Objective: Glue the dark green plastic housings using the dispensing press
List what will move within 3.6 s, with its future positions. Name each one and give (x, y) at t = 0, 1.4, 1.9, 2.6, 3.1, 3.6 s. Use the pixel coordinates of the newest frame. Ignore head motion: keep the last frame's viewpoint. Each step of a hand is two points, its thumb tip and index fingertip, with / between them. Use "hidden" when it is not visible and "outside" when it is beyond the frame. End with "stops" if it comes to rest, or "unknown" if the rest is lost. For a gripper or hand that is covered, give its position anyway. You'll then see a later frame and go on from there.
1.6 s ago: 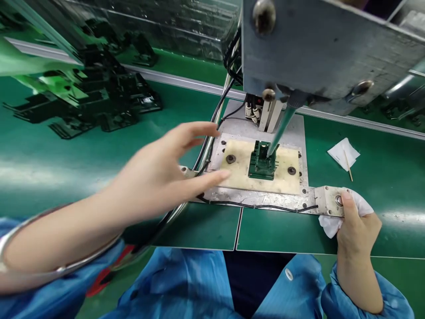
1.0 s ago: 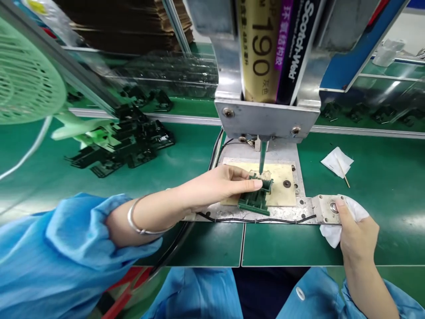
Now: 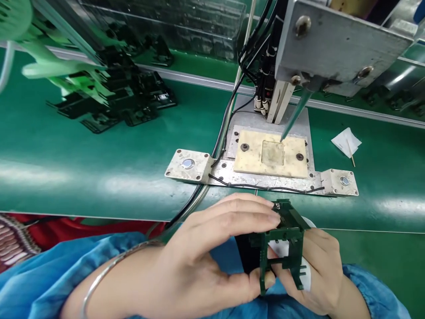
white wiping cloth: (296, 253) hidden (342, 201) (343, 201) (343, 199) (339, 194)
left hand: (267, 281)/(289, 228) (179, 16)/outside unknown

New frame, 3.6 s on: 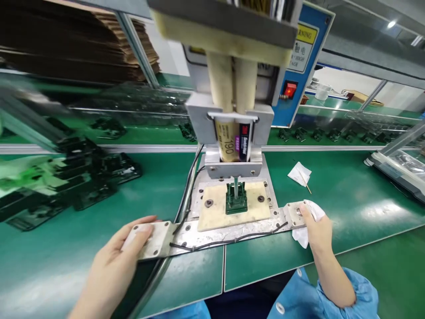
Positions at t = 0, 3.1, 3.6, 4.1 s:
left hand: (151, 221)/(156, 219) (146, 224)/(156, 219) (156, 226)/(158, 221) (186, 221)/(175, 198)

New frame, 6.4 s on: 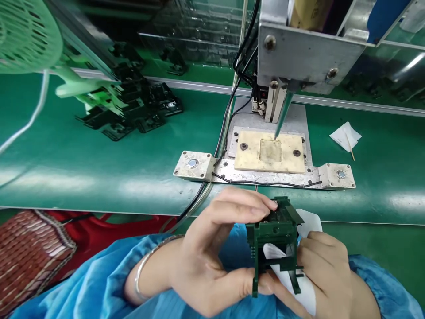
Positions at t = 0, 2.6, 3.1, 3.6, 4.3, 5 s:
dark green plastic housing: hidden hidden (207, 114) (271, 152) (270, 145) (270, 145)
white wiping cloth: (297, 261) hidden (345, 200) (346, 201) (348, 189) (341, 187)

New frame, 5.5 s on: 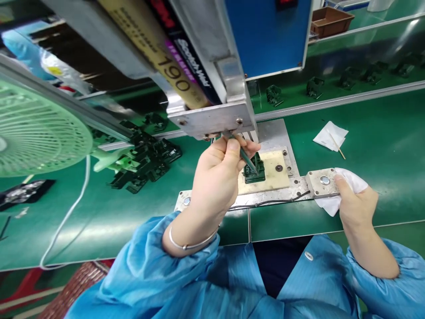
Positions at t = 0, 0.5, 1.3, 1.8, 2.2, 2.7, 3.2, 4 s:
left hand: (239, 132)/(244, 145) (182, 180)/(183, 171) (189, 192)/(188, 188) (190, 193)/(188, 189) (190, 192)/(188, 189) (188, 192)/(186, 188) (189, 192)/(190, 186) (194, 197)/(187, 187)
right hand: (334, 175)/(336, 172) (326, 173)/(333, 171) (328, 171)/(333, 174) (327, 172)/(332, 173) (327, 173)/(334, 174) (333, 173)/(341, 170) (330, 171)/(337, 171) (329, 171)/(334, 171)

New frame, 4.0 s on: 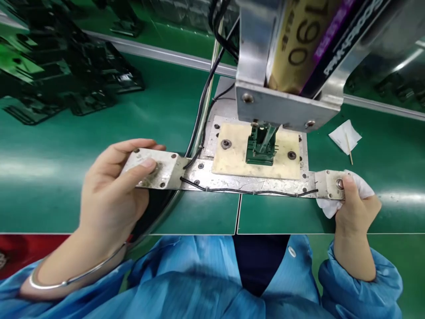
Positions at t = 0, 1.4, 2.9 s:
dark green plastic housing: (262, 146) (263, 146) (253, 318)
white wiping cloth: (344, 193) (343, 194) (317, 305)
left hand: (164, 163)/(152, 144) (264, 163)/(264, 132) unknown
right hand: (345, 175)/(343, 175) (341, 177)/(340, 177) (296, 294)/(287, 307)

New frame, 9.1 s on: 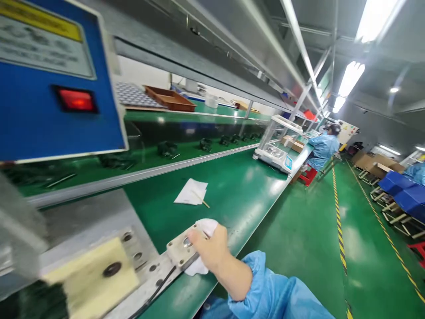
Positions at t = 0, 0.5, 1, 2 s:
white wiping cloth: (203, 244) (204, 248) (215, 241) (213, 244)
right hand: (190, 231)/(189, 234) (192, 234)/(195, 231) (203, 230)/(212, 224) (200, 232)/(209, 227)

